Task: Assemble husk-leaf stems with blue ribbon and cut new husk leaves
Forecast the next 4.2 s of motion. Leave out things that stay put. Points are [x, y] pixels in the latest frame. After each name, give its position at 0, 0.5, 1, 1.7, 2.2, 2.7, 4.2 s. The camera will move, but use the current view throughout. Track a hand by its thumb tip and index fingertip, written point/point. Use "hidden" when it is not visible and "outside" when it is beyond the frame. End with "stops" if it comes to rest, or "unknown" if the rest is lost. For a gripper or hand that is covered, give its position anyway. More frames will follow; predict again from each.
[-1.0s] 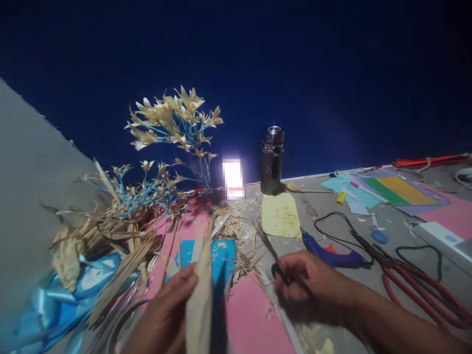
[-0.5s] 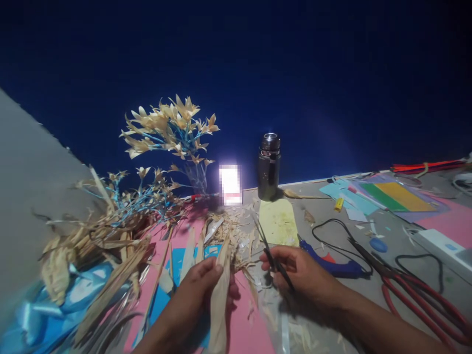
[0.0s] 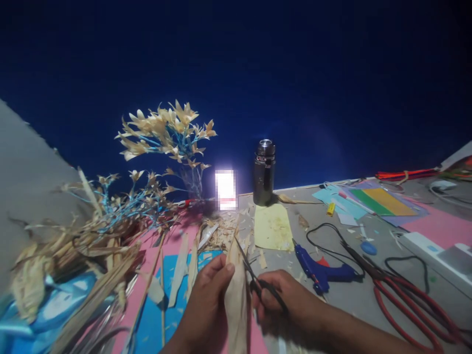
small black scissors: [255, 279] [254, 285] [259, 288] [265, 283] [263, 273] [280, 258] [256, 296]
pale corn husk leaf: [237, 295] [234, 296] [227, 304] [249, 327] [238, 292] [234, 263] [215, 269]
left hand: [241, 264]/[235, 269] [238, 265]/[233, 276] [238, 274]/[234, 283] [257, 288]/[252, 300] [225, 257]/[226, 254] [221, 254]/[224, 251] [235, 264]/[230, 271]
right hand: [257, 295]/[259, 310] [251, 303]/[265, 324] [259, 299]/[272, 329] [252, 321]/[252, 299] [254, 295]/[258, 294] [261, 278]/[269, 274] [250, 305]/[259, 337]

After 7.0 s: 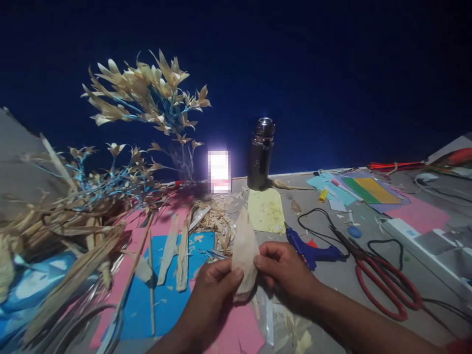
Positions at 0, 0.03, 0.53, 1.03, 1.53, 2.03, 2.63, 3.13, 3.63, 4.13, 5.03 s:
pale corn husk leaf: [244, 251] [244, 252] [244, 263] [265, 244] [255, 284] [254, 290] [261, 297] [259, 284] [261, 285] [254, 267] [250, 264]
narrow corn husk strip: hidden hidden hidden [187, 261] [215, 252] stops
left hand: [248, 269]/[257, 268] [248, 270]/[258, 265] [258, 280]/[259, 266] [205, 305]/[189, 314] [265, 275]/[257, 276] [255, 282]/[247, 294] [264, 298]/[255, 306] [260, 296]/[258, 289] [268, 288]/[253, 294] [253, 274]/[244, 278] [253, 276]/[245, 278]
right hand: [252, 258]/[260, 270] [251, 259]/[259, 270] [254, 281]/[258, 282] [264, 244]/[271, 251] [251, 282]/[258, 286] [265, 301]/[272, 303] [265, 303]/[271, 300] [268, 288]/[272, 282] [259, 293]/[266, 277] [287, 258]/[265, 247] [284, 237]/[285, 234]

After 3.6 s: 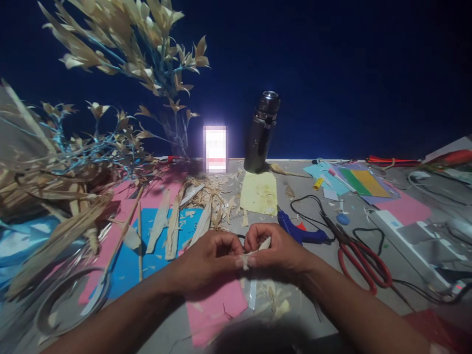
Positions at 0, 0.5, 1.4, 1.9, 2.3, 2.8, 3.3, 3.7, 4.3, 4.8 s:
pale corn husk leaf: [247, 260] [241, 242] [238, 240] [241, 248] [236, 250] [240, 249] [238, 239] [244, 241] [245, 243] [241, 246]
left hand: [254, 263]/[238, 267] [240, 249]/[230, 252] [240, 251]/[232, 252] [252, 257]/[237, 256] [242, 260]/[233, 256] [249, 261]/[239, 255] [240, 255]/[233, 250] [247, 250]/[238, 251] [250, 253]/[244, 252] [248, 256]/[243, 256]
right hand: [244, 267]/[253, 253] [276, 235]/[255, 225] [275, 217]/[276, 214] [241, 251]/[248, 245] [266, 227]/[263, 229] [249, 239]/[254, 241] [257, 232]/[249, 237] [242, 248]/[248, 239] [244, 245]/[249, 241] [256, 231]/[253, 231]

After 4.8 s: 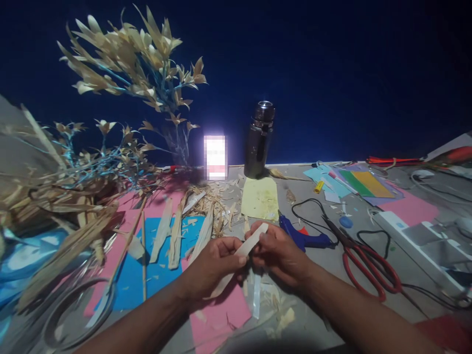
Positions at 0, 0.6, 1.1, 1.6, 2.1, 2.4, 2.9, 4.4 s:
pale corn husk leaf: [243, 252] [245, 246] [244, 254] [243, 257] [242, 238] [239, 244] [242, 258] [246, 258]
left hand: [249, 262]/[245, 262] [246, 266]/[235, 263] [249, 263]/[239, 261] [251, 267]/[242, 264] [235, 252]/[231, 251] [233, 243]/[224, 241] [247, 266]/[232, 258] [250, 262]/[242, 268]
right hand: [257, 236]/[254, 237] [256, 235]/[259, 235] [245, 256]/[248, 248] [247, 244]/[253, 245] [258, 230]/[265, 233] [251, 255]/[246, 247] [241, 276]/[251, 275] [243, 274]/[256, 269]

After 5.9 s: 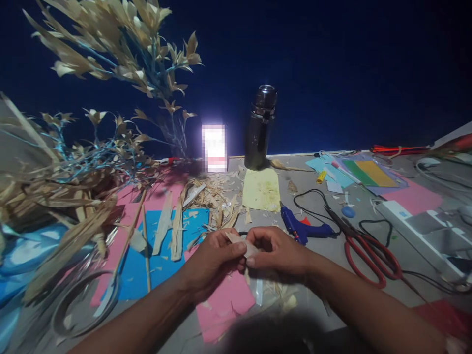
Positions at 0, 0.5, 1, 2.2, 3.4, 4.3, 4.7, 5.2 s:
left hand: [250, 246]/[243, 252] [248, 253]/[246, 250] [247, 254]/[246, 250] [241, 259]/[241, 258] [252, 258]/[242, 262] [249, 263]/[240, 268] [246, 258]/[239, 262] [241, 256]/[235, 258]
right hand: [242, 267]/[251, 257] [243, 252]/[250, 251] [242, 254]/[250, 251] [241, 250]/[250, 249] [243, 248]/[252, 249] [245, 245]/[253, 248] [241, 252]/[251, 251] [240, 255]/[250, 253]

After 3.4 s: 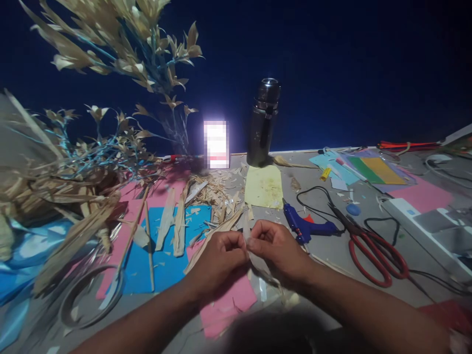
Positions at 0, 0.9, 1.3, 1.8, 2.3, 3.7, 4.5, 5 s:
pale corn husk leaf: [251, 248] [250, 247] [249, 248] [247, 248] [248, 246] [237, 232] [241, 240] [252, 218]
left hand: [254, 255]/[244, 259] [251, 260]/[242, 265] [248, 255]/[241, 259] [243, 252]/[237, 255] [249, 235]/[239, 245] [254, 245]/[250, 250] [210, 205]/[218, 213] [240, 229]/[231, 238]
right hand: [245, 245]/[254, 246] [247, 242]/[255, 245] [243, 248]/[253, 248] [242, 252]/[252, 250] [250, 240]/[252, 244] [244, 251]/[254, 254] [261, 251]/[270, 251] [272, 225]/[263, 216]

